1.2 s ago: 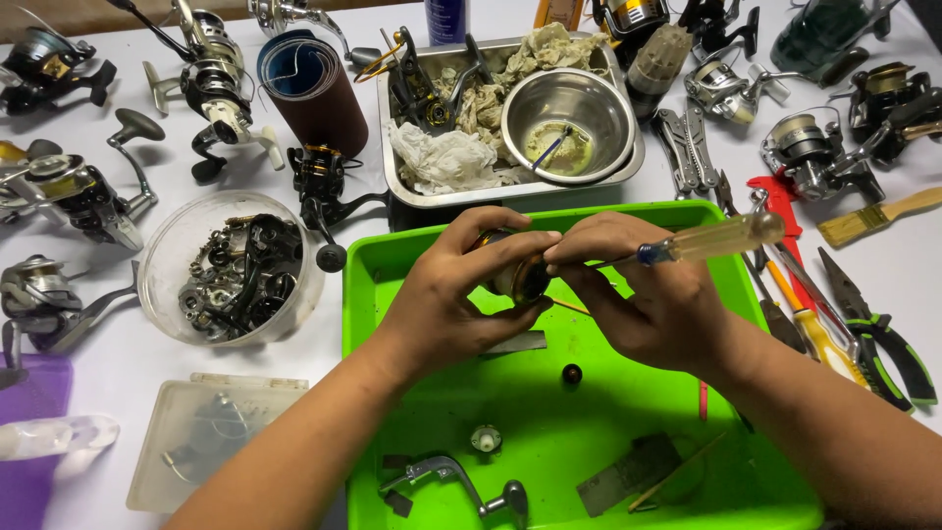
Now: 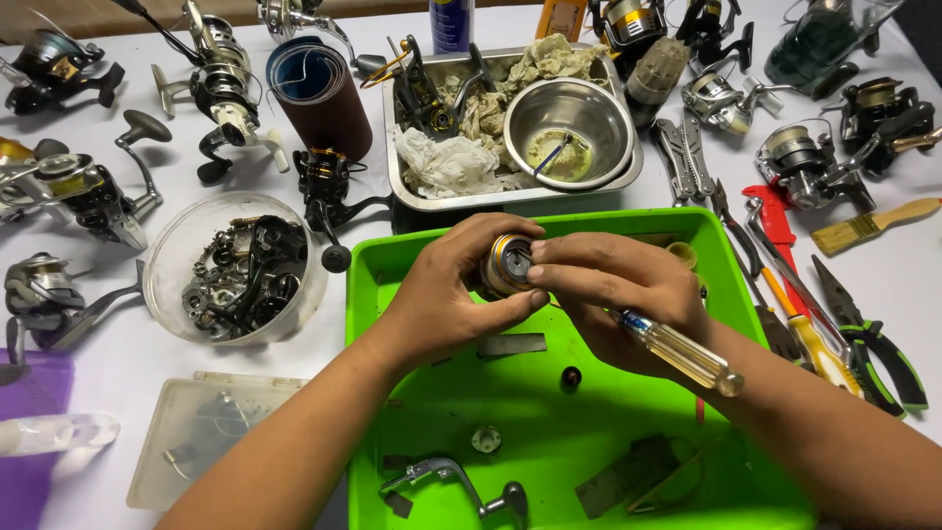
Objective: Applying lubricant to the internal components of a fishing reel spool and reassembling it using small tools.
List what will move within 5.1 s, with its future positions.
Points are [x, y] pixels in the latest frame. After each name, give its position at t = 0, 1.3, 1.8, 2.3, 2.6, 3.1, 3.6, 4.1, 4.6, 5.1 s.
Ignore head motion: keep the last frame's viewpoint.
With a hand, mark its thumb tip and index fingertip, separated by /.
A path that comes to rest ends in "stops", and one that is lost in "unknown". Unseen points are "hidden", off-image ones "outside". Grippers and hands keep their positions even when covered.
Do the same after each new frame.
gold and silver reel spool: [508, 264] [498, 255] [508, 253] [550, 199] [598, 202] [552, 226] [413, 276] [404, 280] stops
screwdriver with clear amber handle: [659, 340] hidden [806, 270] stops
left hand: [541, 295]/[542, 236] [533, 300]/[535, 236] [539, 300]/[545, 211] [526, 276]/[461, 138] [455, 209]/[432, 129] [387, 177]/[384, 116] [338, 167]/[345, 124] [312, 163]/[311, 117] [481, 218]/[480, 190] [432, 89]/[394, 98]
right hand: [561, 288]/[533, 275] [794, 325]/[810, 302] [628, 326]/[627, 262] [574, 182]/[522, 183] [612, 175]/[550, 207] [555, 194]/[531, 218] [384, 308]/[409, 269] [428, 282]/[428, 220] [652, 308]/[655, 280] [633, 378]/[607, 326]

